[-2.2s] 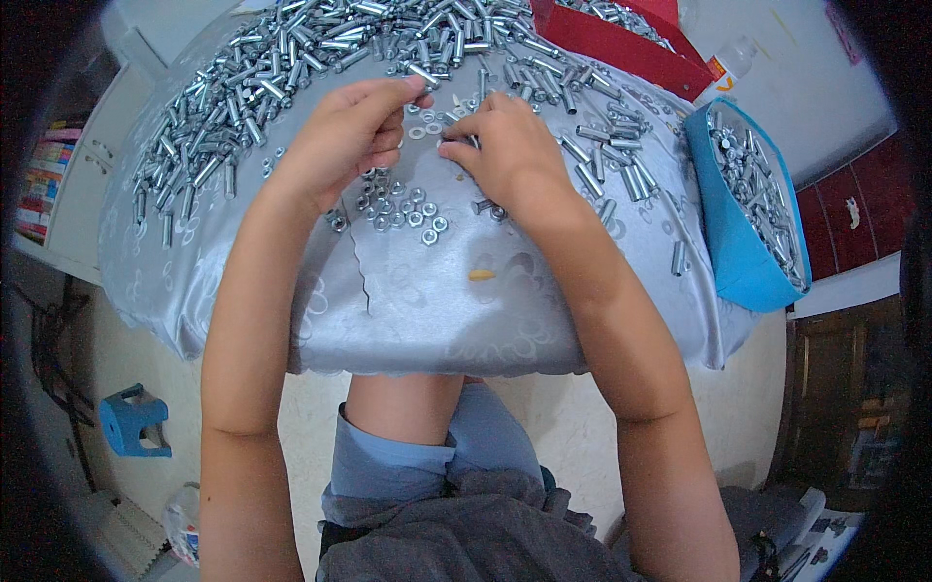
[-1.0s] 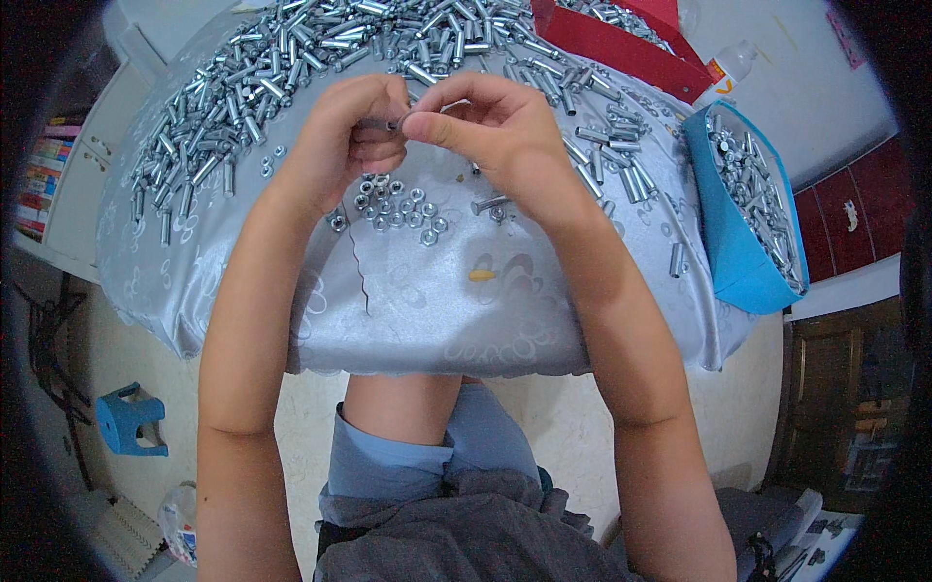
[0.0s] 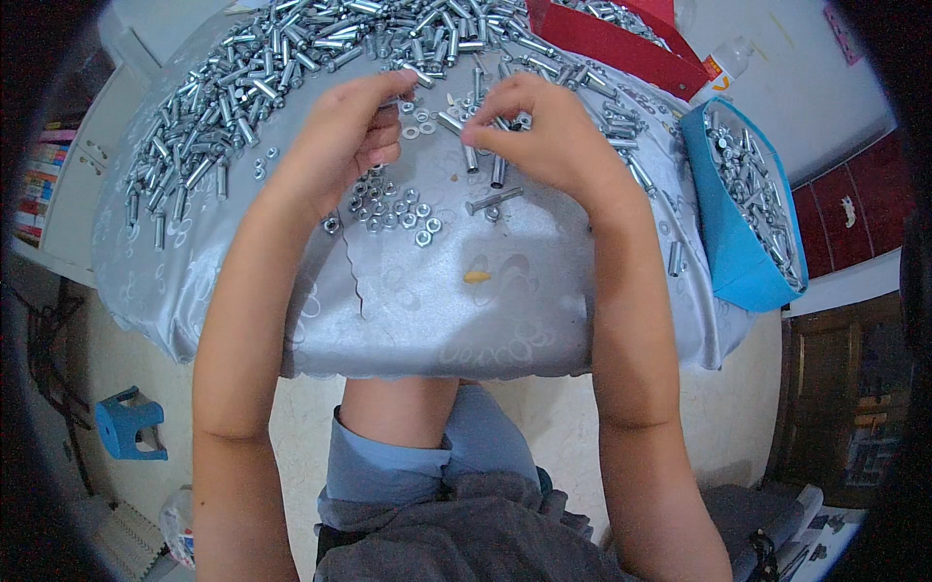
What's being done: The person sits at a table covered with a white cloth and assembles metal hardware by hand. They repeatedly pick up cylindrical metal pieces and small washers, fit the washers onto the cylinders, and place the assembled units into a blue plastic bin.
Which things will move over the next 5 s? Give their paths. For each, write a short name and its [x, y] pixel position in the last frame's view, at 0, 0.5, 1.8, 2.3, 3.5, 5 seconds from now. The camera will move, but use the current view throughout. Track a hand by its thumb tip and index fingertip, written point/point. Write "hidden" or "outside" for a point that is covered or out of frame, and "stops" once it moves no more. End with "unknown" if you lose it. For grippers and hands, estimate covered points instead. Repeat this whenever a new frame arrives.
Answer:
metal expansion bolt with sleeve: [387, 102] [388, 105] [395, 125] [385, 118] hidden hidden
left hand: [411, 73]/[398, 102] [410, 77]/[395, 106] [415, 95]/[404, 119] [405, 89]/[405, 109] [428, 80]/[435, 107] [389, 60]/[404, 80]
right hand: [478, 139]/[478, 122] [498, 149]/[499, 141] [437, 118]/[438, 117] [434, 105]/[426, 101] [530, 153]/[526, 132] [492, 115]/[499, 103]

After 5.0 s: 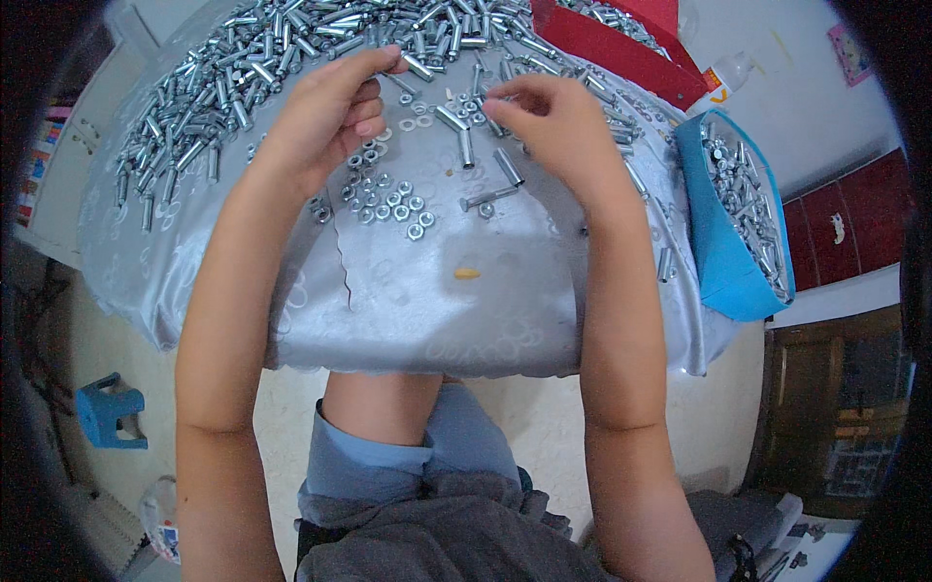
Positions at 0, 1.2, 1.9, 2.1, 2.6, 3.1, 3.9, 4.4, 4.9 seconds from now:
left hand: [393, 49]/[405, 70] [413, 70]/[417, 98] [409, 67]/[406, 94] [412, 68]/[412, 96] [419, 73]/[422, 105] [414, 59]/[414, 86] [420, 65]/[420, 93] [419, 68]/[420, 98] [424, 70]/[426, 102]
right hand: [491, 112]/[498, 100] [432, 103]/[432, 94] [420, 105]/[423, 85] [421, 118]/[430, 85] [430, 120]/[442, 105] [441, 114]/[450, 85] [422, 132]/[440, 96] [433, 134]/[446, 95] [431, 130]/[438, 102]

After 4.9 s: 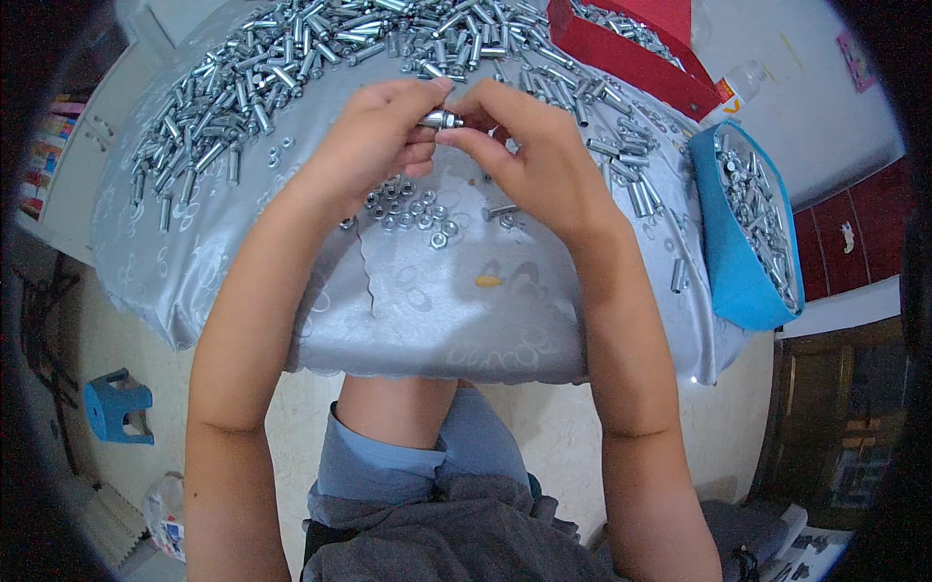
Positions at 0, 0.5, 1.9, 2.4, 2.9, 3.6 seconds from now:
hollow metal sleeve: hidden hidden [486, 166] [482, 151] [485, 133] [489, 106]
left hand: [447, 81]/[449, 112] [438, 56]/[446, 95] [394, 56]/[392, 56] [342, 128]/[361, 109] [355, 131]/[371, 120] [411, 117]/[434, 97]
right hand: [455, 140]/[461, 113] [455, 109]/[462, 115] [486, 157]/[496, 137] [484, 156]/[485, 120] [495, 138]/[491, 110] [495, 104]/[481, 83]

